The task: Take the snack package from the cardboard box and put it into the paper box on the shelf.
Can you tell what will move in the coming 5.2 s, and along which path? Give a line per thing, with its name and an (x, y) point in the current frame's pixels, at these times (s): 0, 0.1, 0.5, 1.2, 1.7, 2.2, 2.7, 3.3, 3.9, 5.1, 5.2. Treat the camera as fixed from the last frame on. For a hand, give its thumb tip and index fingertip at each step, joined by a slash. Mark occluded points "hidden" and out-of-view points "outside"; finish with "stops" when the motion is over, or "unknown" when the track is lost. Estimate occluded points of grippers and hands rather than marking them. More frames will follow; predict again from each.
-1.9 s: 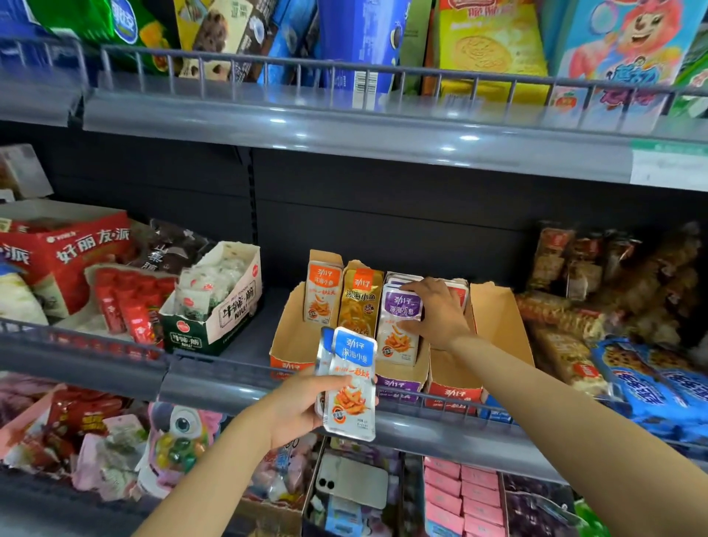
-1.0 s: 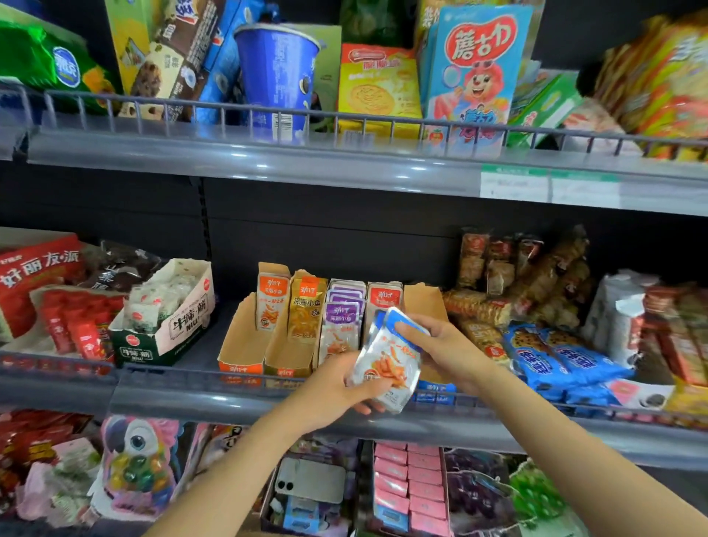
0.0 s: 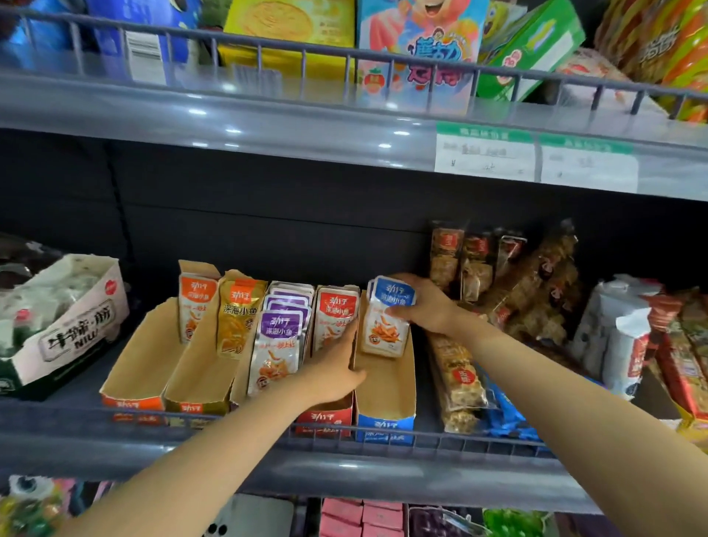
bunch of blue and white snack packets: (387, 317) (383, 321) (380, 325) (382, 339) (380, 340) (380, 333) stops
left hand: (371, 368)/(364, 307) (370, 369)/(363, 307) (369, 370)/(361, 309) (370, 366)/(362, 316) (370, 366)/(365, 317) (369, 366)/(364, 318) (353, 379)/(341, 318) outside outside outside outside
right hand: (385, 312)/(383, 287) (379, 317)/(376, 290) (381, 316)/(382, 287) (382, 316)/(386, 310) (376, 320)/(381, 298) (377, 322)/(382, 280) (375, 344)/(374, 304) outside outside outside outside

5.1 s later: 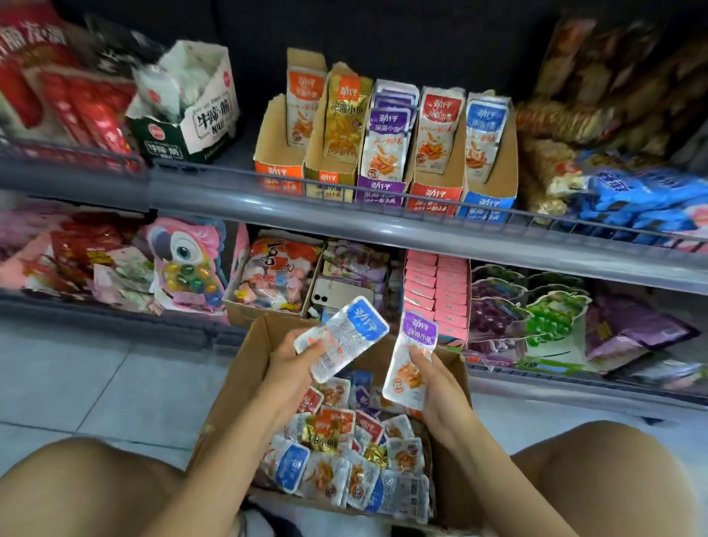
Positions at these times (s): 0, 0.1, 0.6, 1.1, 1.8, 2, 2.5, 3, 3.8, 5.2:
blue and white snack packet: (343, 338) (345, 347) (326, 313) (314, 275) (317, 174) (312, 171) (334, 172) (381, 135) (531, 89) (486, 140)
purple and white snack packet: (410, 359) (397, 357) (364, 332) (369, 276) (393, 148) (412, 107) (386, 143) stops
left hand: (327, 344)/(327, 331) (336, 354)/(326, 337) (366, 325)/(359, 324) (348, 301)/(345, 278) (349, 182)/(350, 161) (331, 176)/(337, 153) (345, 170)/(342, 158) (369, 125)/(375, 126) (487, 120)/(473, 108) (399, 242)/(387, 197)
right hand: (407, 351)/(398, 344) (394, 351)/(384, 341) (360, 324)/(352, 316) (388, 266)/(398, 223) (409, 135)/(419, 109) (418, 98)/(436, 65) (386, 146)/(398, 93) (404, 98)/(407, 84) (558, 72)/(562, 49) (434, 250)/(430, 207)

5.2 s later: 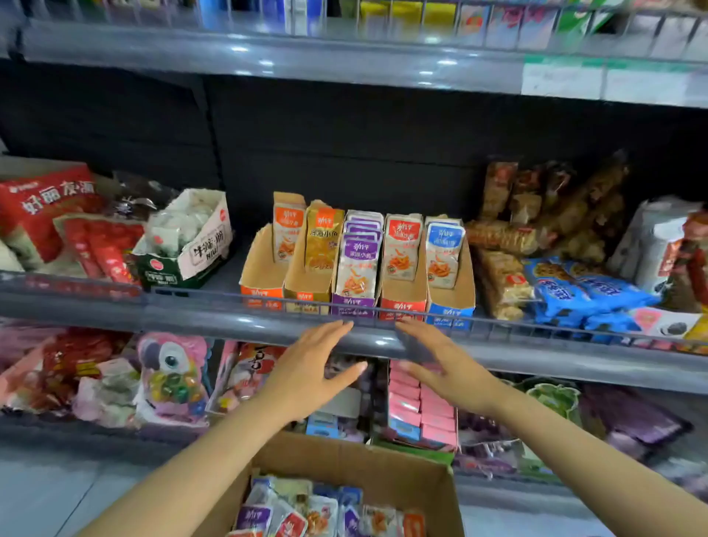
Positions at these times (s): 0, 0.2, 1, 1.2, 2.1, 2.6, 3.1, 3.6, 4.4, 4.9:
orange and white snack packet: hidden hidden hidden hidden (296, 398) (287, 392) (273, 321) (257, 265) (268, 261) (274, 246)
gold snack packet: hidden outside outside outside (333, 404) (308, 391) (311, 324) (323, 214) (315, 235) (317, 245)
left hand: (365, 361)/(355, 315) (320, 455)/(311, 409) outside/(304, 535) outside (304, 406)/(309, 393) (312, 412)/(312, 388) (290, 350)/(291, 333) (265, 278)/(268, 261) (269, 271)/(270, 263) (251, 241)/(271, 251)
right hand: (401, 363)/(396, 321) (373, 462)/(371, 417) outside outside (345, 392)/(345, 377) (335, 366)/(331, 348) (337, 310)/(332, 290) (343, 203)/(345, 190) (315, 207)/(315, 198) (279, 221)/(278, 210)

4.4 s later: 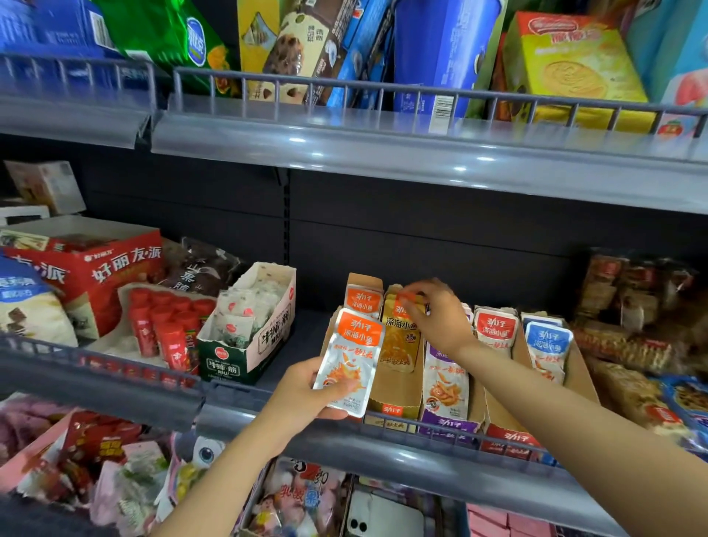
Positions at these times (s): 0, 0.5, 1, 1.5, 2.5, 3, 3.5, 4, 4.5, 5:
orange and white snack packet: (350, 361) (360, 346) (360, 307) (360, 320) stops
left hand: (357, 381)/(356, 367) (342, 345)/(360, 355) (330, 353)/(328, 329) (331, 355)/(332, 331) outside outside outside outside outside outside
right hand: (402, 298)/(401, 287) (372, 320)/(368, 304) (368, 278)/(368, 267) (367, 292)/(365, 284) outside outside outside outside outside outside

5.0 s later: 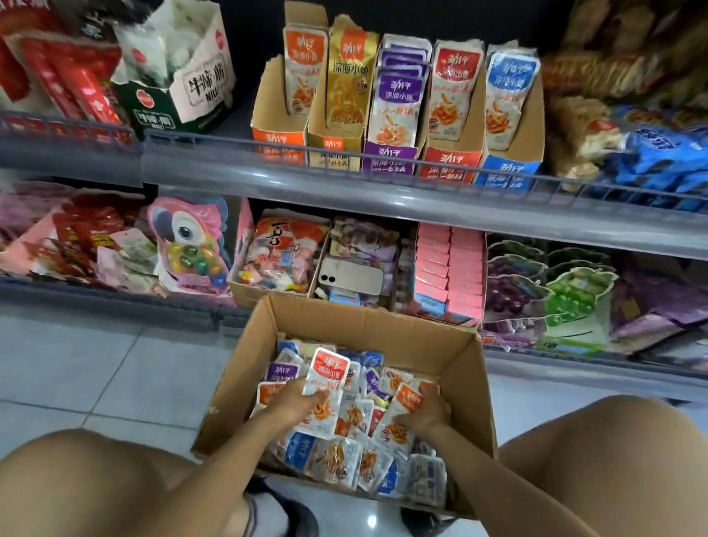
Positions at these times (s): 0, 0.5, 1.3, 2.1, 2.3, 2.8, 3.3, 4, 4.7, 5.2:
red and white snack packet: (323, 392) (310, 358) (259, 140) (219, 70) (228, 81) (261, 69) (420, 48) (449, 95) stops
orange and white snack packet: (399, 416) (383, 360) (322, 145) (298, 56) (299, 69) (301, 84) stops
left hand: (329, 389)/(327, 388) (318, 354)/(320, 350) (289, 159)/(281, 139) (224, 71)/(220, 57) (232, 81)/(227, 66) (252, 65)/(258, 57) (405, 44)/(414, 52) (445, 114)/(433, 80) (431, 124)/(424, 84) (342, 338)/(332, 304)
right hand: (390, 419)/(417, 391) (395, 332)/(392, 328) (335, 128)/(335, 104) (301, 13)/(296, 4) (304, 21)/(300, 12) outside (430, 21)/outside (462, 62)/(462, 40) (458, 91)/(471, 44) (395, 342)/(393, 302)

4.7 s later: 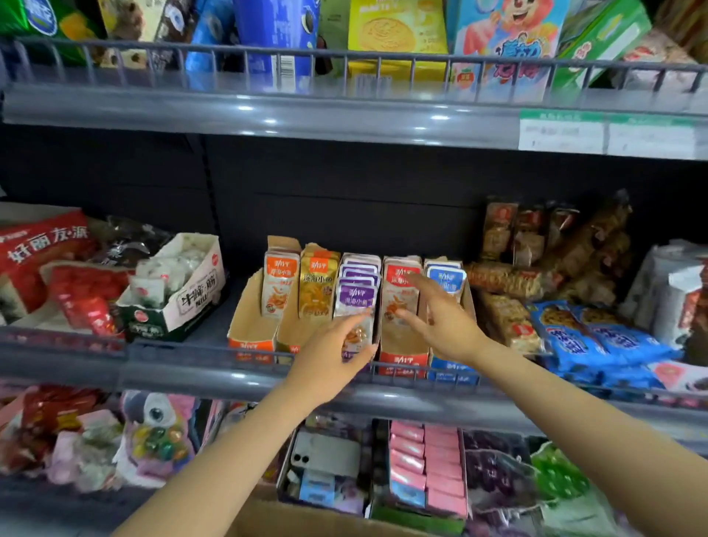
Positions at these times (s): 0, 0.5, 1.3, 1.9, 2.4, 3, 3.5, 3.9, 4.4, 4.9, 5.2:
pair of blue and white snack packets: hidden hidden hidden outside outside outside outside outside (388, 452) (458, 353) (486, 294)
left hand: (377, 343)/(370, 307) outside/(295, 516) outside outside outside outside (351, 513)/(351, 503) (360, 532)/(366, 519) (400, 458)/(406, 442) (444, 390)/(450, 368) (456, 316)/(451, 290)
right hand: (398, 310)/(405, 273) outside/(359, 513) outside outside outside (354, 523)/(340, 524) (341, 500)/(327, 499) (351, 496)/(348, 468) (407, 410)/(386, 395) (474, 349)/(460, 317) (499, 291)/(498, 265)

